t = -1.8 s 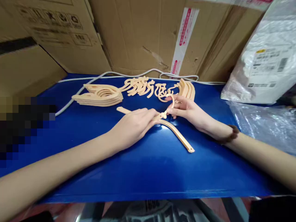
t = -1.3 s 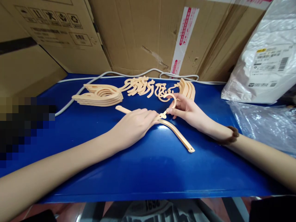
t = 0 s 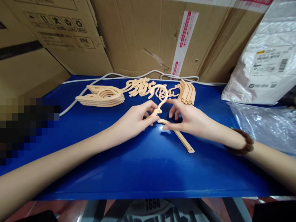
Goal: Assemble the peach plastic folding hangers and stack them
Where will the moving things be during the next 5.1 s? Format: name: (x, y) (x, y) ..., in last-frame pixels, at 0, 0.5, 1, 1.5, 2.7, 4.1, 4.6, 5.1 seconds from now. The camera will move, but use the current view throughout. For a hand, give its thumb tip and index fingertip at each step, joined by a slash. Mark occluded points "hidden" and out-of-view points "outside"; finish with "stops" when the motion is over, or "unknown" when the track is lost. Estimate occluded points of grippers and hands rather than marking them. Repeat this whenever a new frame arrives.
peach plastic hanger arm: (149, 118) (142, 125) (143, 124) (143, 126) (143, 128) stops
peach plastic hanger hook: (165, 97) (161, 99) (160, 98) (162, 101) (164, 102) (165, 101) (166, 102) (167, 103)
peach plastic hanger arm: (179, 134) (176, 120) (178, 133) (178, 119) (178, 121) (181, 116) (180, 117) (180, 119)
left hand: (162, 116)/(159, 114) (161, 111)/(160, 116) (160, 110)/(159, 113) (162, 112)/(163, 116) (161, 118)/(162, 118) stops
right hand: (164, 127)/(163, 103) (173, 117)/(165, 118) (168, 139)/(172, 130) (171, 121)/(169, 119) (170, 124)/(169, 123) (175, 121)/(177, 121) (174, 122)/(176, 123) (173, 124)/(176, 124)

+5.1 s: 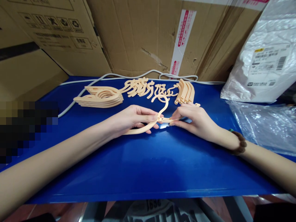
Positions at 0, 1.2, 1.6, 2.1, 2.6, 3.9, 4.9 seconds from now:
peach plastic hanger arm: (142, 129) (141, 131) (141, 130) (142, 130) (143, 132) (135, 124) (136, 127)
peach plastic hanger arm: (179, 118) (178, 122) (178, 122) (178, 125) (178, 126) (173, 110) (171, 109)
left hand: (160, 119)/(163, 117) (160, 122)/(161, 122) (160, 121)/(162, 121) (160, 121)/(163, 118) (159, 122)/(164, 121) (160, 128)/(153, 124) (160, 131)/(151, 130)
right hand: (172, 124)/(175, 124) (169, 127)/(174, 128) (168, 126)/(172, 126) (170, 128)/(170, 128) (171, 129)/(173, 130) (172, 125)/(168, 116) (171, 129)/(164, 116)

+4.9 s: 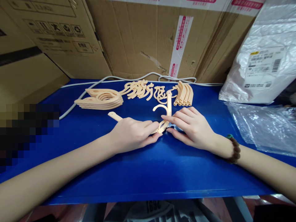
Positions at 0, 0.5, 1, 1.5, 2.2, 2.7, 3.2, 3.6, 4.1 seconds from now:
peach plastic hanger arm: (135, 128) (141, 130) (164, 134) (163, 131) (167, 132) (166, 131) (165, 131) (168, 130) (175, 123)
peach plastic hanger hook: (164, 108) (162, 108) (165, 116) (164, 117) (166, 118) (167, 118) (167, 114) (172, 113) (177, 106)
peach plastic hanger arm: (169, 111) (168, 107) (168, 110) (168, 112) (170, 113) (171, 113) (172, 108) (176, 107) (182, 102)
small peach hanger clip: hidden hidden hidden hidden (126, 90) (127, 90) (127, 73) (143, 83) (148, 106)
left hand: (159, 132)/(151, 132) (163, 136)/(158, 131) (161, 135)/(160, 132) (157, 131)/(159, 131) (129, 84)/(122, 85) (131, 86)/(125, 85) (130, 67)/(128, 71) (145, 77)/(145, 82) (151, 106)/(153, 111)
right hand: (169, 130)/(163, 118) (170, 127)/(168, 122) (173, 119)/(176, 118) (173, 118)/(175, 118) (172, 126)/(171, 123) (167, 134)/(168, 132) (169, 133)/(169, 134) (171, 133)/(170, 133) (173, 125)/(172, 121)

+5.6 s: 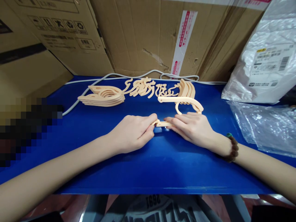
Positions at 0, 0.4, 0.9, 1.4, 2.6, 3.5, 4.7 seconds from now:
peach plastic hanger arm: (170, 125) (170, 125) (169, 125) (169, 127) (173, 122) (169, 134) (160, 131)
peach plastic hanger hook: (177, 107) (175, 108) (174, 109) (173, 112) (180, 98) (169, 117) (169, 109)
peach plastic hanger arm: (182, 99) (180, 101) (179, 104) (177, 106) (185, 95) (170, 111) (173, 105)
small peach hanger clip: (154, 123) (154, 124) (156, 125) hidden (152, 123) (148, 133) (153, 113)
left hand: (154, 126)/(151, 130) (158, 129)/(149, 128) (160, 127)/(148, 127) (158, 129)/(149, 129) (156, 124)/(149, 124) (148, 136)/(148, 138) (144, 119)/(148, 122)
right hand: (169, 126)/(168, 120) (168, 128)/(168, 122) (167, 129)/(169, 125) (168, 131)/(168, 127) (182, 112)/(180, 112) (173, 117)/(172, 118) (177, 114)/(172, 113)

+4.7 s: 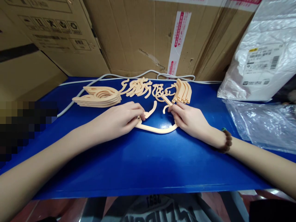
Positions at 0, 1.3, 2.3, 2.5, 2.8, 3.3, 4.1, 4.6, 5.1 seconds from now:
peach plastic hanger arm: (157, 130) (158, 131) (153, 129) (150, 130) (144, 125) (144, 113) (144, 111) stops
peach plastic hanger hook: (166, 108) (166, 108) (157, 120) (158, 120) (154, 123) (150, 118) stops
peach plastic hanger arm: (170, 104) (170, 104) (167, 120) (165, 126) (158, 134) (150, 127) (148, 129) stops
small peach hanger clip: (150, 113) (149, 125) (154, 116) (154, 115) (155, 118) (155, 114) stops
small peach hanger clip: (124, 86) (124, 86) (124, 86) (124, 86) (124, 86) (124, 86) (124, 84) (124, 81) (148, 97)
left hand: (140, 119)/(144, 122) (148, 131)/(145, 129) (151, 120)/(148, 117) (155, 123)/(150, 115) (150, 124)/(153, 116) (146, 115)/(152, 112) (130, 80)/(123, 79) (130, 76)/(124, 76) (147, 81)/(142, 85)
right hand: (174, 113)/(169, 112) (173, 112)/(170, 112) (168, 124)/(163, 123) (169, 128)/(163, 126) (165, 130)/(164, 126) (166, 125)/(165, 122) (165, 129)/(165, 126) (165, 129)/(165, 127) (169, 123)/(163, 111)

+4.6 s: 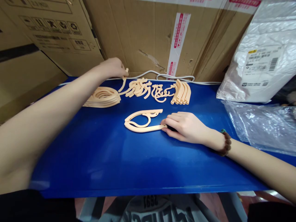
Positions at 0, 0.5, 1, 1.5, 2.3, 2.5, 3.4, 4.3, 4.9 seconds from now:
peach plastic hanger arm: (146, 129) (146, 129) (146, 129) (148, 129) (147, 128) (147, 127) (152, 121) stops
small peach hanger clip: (124, 81) (147, 98) (147, 96) (160, 106) (167, 118) (164, 118) (166, 113) (170, 115) (170, 116)
left hand: (130, 76)/(124, 76) (146, 82)/(141, 86) (151, 104)/(143, 107) (158, 114)/(150, 121) (150, 120)/(148, 115) (150, 116)/(146, 112) (156, 122)/(155, 121) stops
right hand: (164, 129)/(164, 127) (168, 123)/(161, 112) (167, 122)/(162, 114) (167, 122)/(163, 111) (166, 119)/(173, 123) (165, 118)/(174, 123) (169, 113)/(170, 118) (164, 120)/(168, 120) (164, 120)/(168, 119)

